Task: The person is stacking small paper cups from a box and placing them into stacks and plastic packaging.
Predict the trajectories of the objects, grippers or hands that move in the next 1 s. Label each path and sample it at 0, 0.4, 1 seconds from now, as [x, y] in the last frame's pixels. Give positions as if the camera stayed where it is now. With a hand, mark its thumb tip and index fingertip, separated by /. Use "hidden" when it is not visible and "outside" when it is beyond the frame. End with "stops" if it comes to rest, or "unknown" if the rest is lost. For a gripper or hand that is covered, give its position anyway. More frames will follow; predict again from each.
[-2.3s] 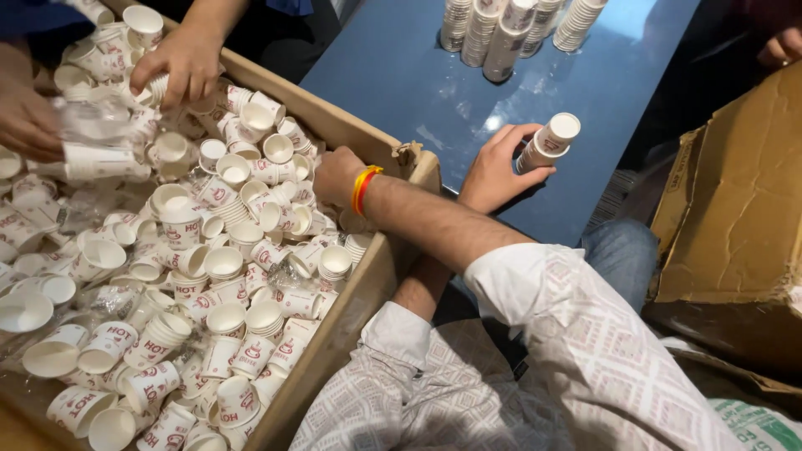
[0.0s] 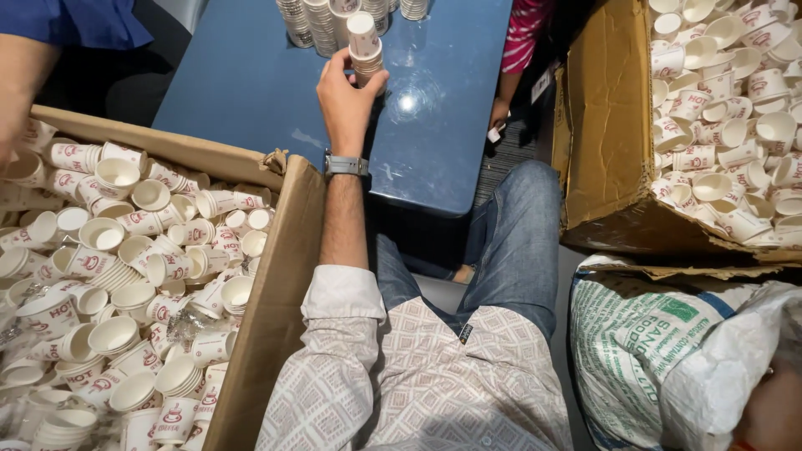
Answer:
stack of white paper cups: [365, 53] [377, 94] [397, 125]
left hand: [386, 75]/[359, 52] [393, 115]/[365, 91] [407, 151]/[379, 123]

